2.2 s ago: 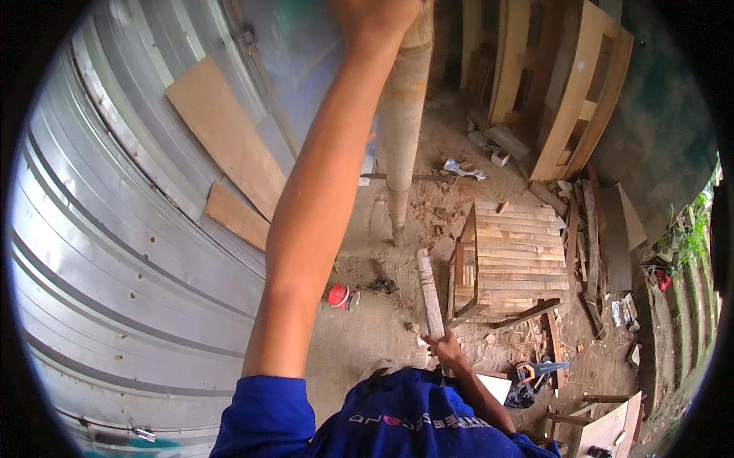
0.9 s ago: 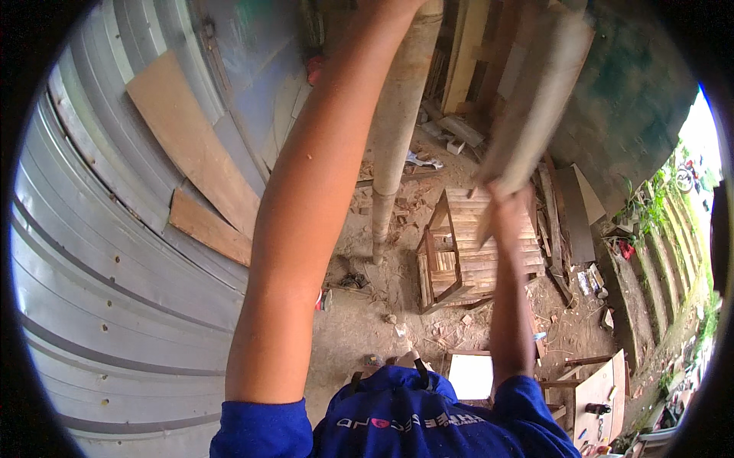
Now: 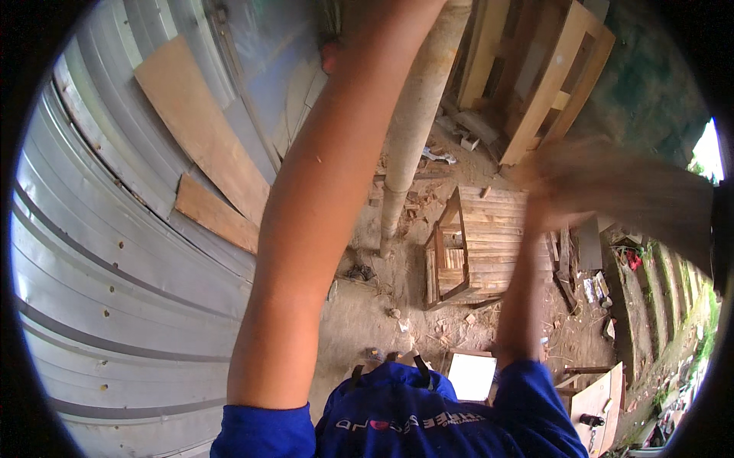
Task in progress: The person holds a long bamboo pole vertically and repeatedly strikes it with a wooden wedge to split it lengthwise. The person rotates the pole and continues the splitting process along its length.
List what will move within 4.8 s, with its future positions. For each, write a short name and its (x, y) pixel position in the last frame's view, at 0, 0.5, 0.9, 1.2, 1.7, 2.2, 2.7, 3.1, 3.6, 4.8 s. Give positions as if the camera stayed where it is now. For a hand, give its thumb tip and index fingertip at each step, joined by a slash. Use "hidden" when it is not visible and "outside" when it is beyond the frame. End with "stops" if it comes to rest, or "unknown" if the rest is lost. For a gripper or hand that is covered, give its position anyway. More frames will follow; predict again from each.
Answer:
long bamboo pole: (411, 126) (405, 117) (384, 115) (403, 117) (423, 109) (419, 113) (437, 125) (457, 124) (473, 151) (457, 183)
wooden club: (619, 195) (635, 168) (464, 241) (479, 244) (388, 209) (415, 294) (473, 279) (485, 263) (618, 191) (597, 192)
machete blade: (417, 176) (395, 173) (370, 170) (379, 171) (414, 182) (426, 189) (441, 197) (439, 215) (477, 229) (464, 263)
right hand: (522, 183)/(538, 164) (573, 172)/(564, 159) (443, 280)/(442, 280) (437, 300)/(445, 291) (412, 266)/(422, 234) (421, 343)/(428, 330) (436, 326)/(444, 316) (446, 317)/(455, 298) (594, 245)/(576, 216) (544, 260)/(517, 229)

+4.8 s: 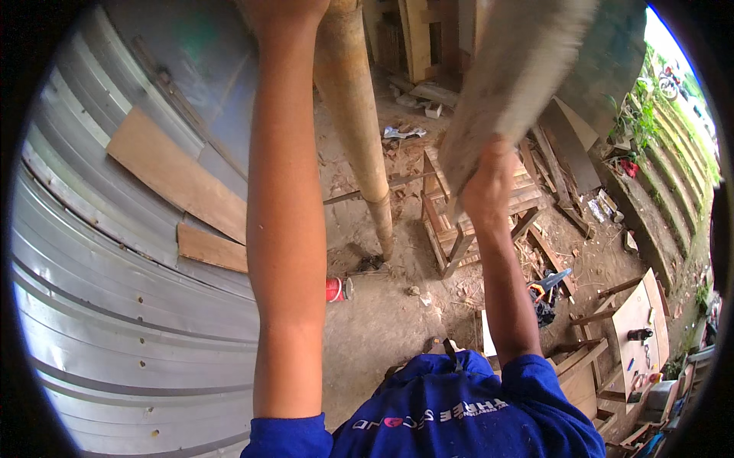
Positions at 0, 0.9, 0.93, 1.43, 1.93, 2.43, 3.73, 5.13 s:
long bamboo pole: (357, 126) (323, 140) (322, 143) (372, 122) (384, 128) (340, 120) (327, 114) (363, 74)
wooden club: (510, 86) (442, 226) (448, 225) (522, 150) (435, 144) (428, 261) (545, 110) (443, 251)
machete blade: (392, 187) (342, 204) (340, 204) (361, 200) (355, 214) (351, 210) (354, 197) (413, 192)
right hand: (482, 164)/(456, 152) (443, 265)/(440, 274) (450, 264)/(446, 272) (473, 235)/(449, 213) (427, 240)/(423, 228) (441, 299)/(445, 287) (505, 179)/(476, 161) (441, 298)/(442, 300)

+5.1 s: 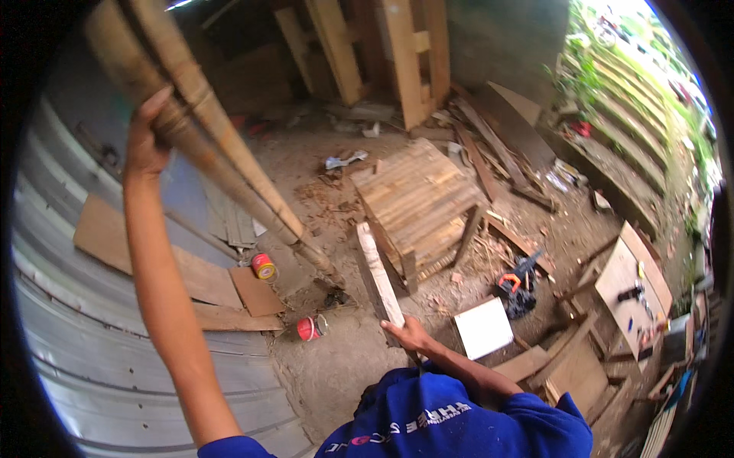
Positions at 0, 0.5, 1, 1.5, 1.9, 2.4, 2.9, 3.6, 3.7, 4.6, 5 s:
long bamboo pole: (218, 155) (215, 195) (217, 251) (178, 336) (198, 315) (197, 289) (192, 311) (187, 315) (188, 320) (214, 292) (209, 288)
wooden club: (377, 278) (386, 284) (453, 198) (360, 249) (330, 305) (322, 306) (340, 307) (395, 338) (398, 340) (389, 331) (348, 283)
machete blade: (291, 246) (305, 235) (273, 308) (222, 390) (234, 377) (234, 371) (233, 366) hidden hidden (254, 355) (245, 359)
left hand: (162, 92)/(178, 76) (136, 84)/(125, 74) (115, 105)/(112, 82) (56, 212)/(65, 178) (72, 202)/(78, 168) (64, 207)/(57, 177) (59, 229)/(59, 190) (48, 201)/(54, 190) (49, 211)/(59, 189) (68, 120)/(69, 134) (82, 113)/(89, 136)
right hand: (383, 324)/(389, 325) (385, 334)/(397, 318) (406, 337)/(403, 276) (366, 309)/(362, 298) (332, 334)/(345, 337) (325, 335)/(335, 348) (345, 332)/(355, 345) (392, 385)/(394, 373) (395, 386)/(394, 376) (380, 383)/(392, 366) (329, 339)/(337, 314)

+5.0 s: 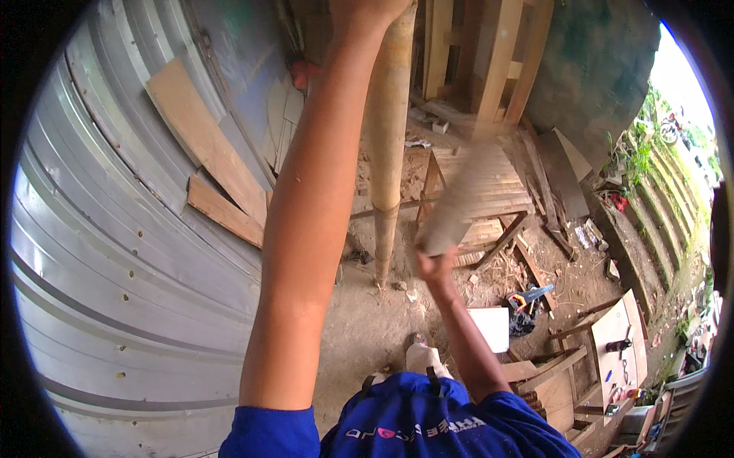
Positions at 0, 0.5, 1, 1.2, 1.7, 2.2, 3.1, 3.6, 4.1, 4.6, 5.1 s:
long bamboo pole: (389, 132) (383, 145) (384, 144) (378, 149) (362, 144) (346, 140) (378, 134) (368, 131) (357, 145) (342, 154) (342, 168)
wooden club: (459, 200) (523, 173) (543, 199) (435, 227) (428, 273) (469, 291) (445, 270) (396, 225) (395, 228) (393, 232) (448, 266)
machete blade: (373, 213) (370, 211) (373, 215) (367, 220) (353, 225) (361, 236) (408, 203) (377, 215) (356, 222) (339, 229) (341, 245)
left hand: outside outside outside outside outside outside outside outside outside outside (308, 1)/outside
right hand: (419, 244)/(433, 226) (432, 222)/(444, 210) (436, 233)/(450, 218) (417, 268)/(422, 272) (407, 302)/(412, 301) (456, 316)/(453, 329) (447, 307)/(450, 301) (399, 252)/(407, 257) (400, 258)/(410, 266) (397, 258)/(404, 256) (442, 296)/(443, 296)

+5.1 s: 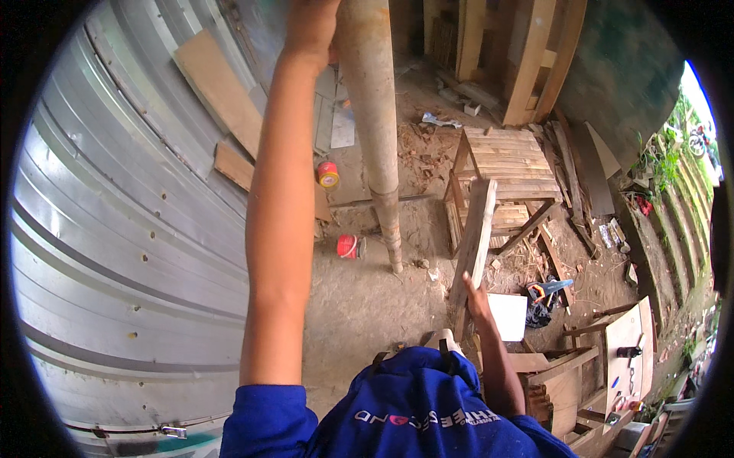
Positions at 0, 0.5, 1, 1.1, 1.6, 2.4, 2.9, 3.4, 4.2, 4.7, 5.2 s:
long bamboo pole: (376, 126) (391, 134) (377, 133) (377, 130) (374, 137) (352, 147) (352, 155) (343, 142) (372, 159) (383, 156) (357, 173)
wooden club: (474, 243) (462, 270) (448, 250) (437, 239) (415, 220) (559, 121) (567, 136) (487, 214) (457, 255) (439, 207) (409, 243)
machete blade: (370, 203) (366, 209) (368, 205) (365, 210) (359, 219) (358, 219) (360, 231) (349, 229) (386, 242) (393, 223) (368, 237)
right hand: (465, 272)/(466, 273) (448, 296)/(444, 300) (423, 303)/(433, 289) (422, 294)/(432, 277) (406, 269)/(418, 260) (474, 204)/(479, 186) (507, 192)/(507, 189) (469, 256)/(468, 259) (441, 306)/(445, 298) (424, 263)/(434, 248) (403, 288)/(420, 277)

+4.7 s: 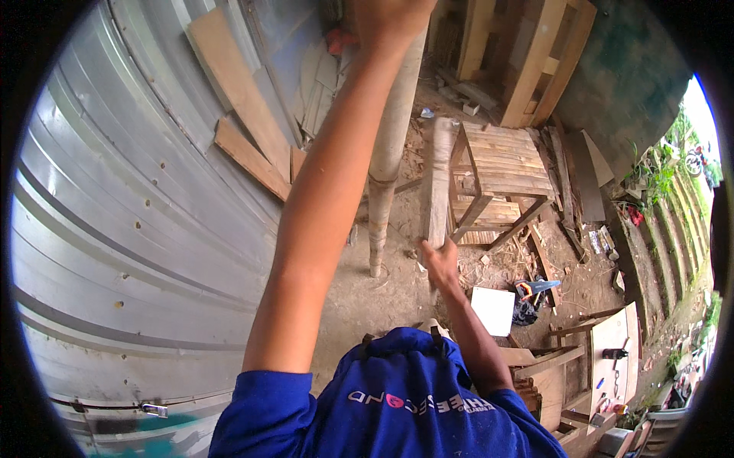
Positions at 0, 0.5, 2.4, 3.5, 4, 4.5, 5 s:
long bamboo pole: (392, 126) (369, 134) (384, 131) (398, 118) (399, 117) (396, 125) (356, 139)
wooden club: (437, 189) (404, 225) (453, 247) (430, 225) (425, 233) (419, 247) (474, 237)
machete blade: (397, 189) (375, 195) hidden (437, 204) (421, 214) (395, 209) (366, 212)
left hand: outside outside outside (413, 10)/outside (411, 43)/(379, 27) (413, 70)/(386, 56) (362, 60)/(330, 53)
right hand: (419, 242)/(429, 229) (396, 268)/(413, 259) (441, 283)/(433, 285) (420, 284)/(433, 271) (415, 279)/(427, 272) (411, 285)/(424, 275) (437, 276)/(439, 272)

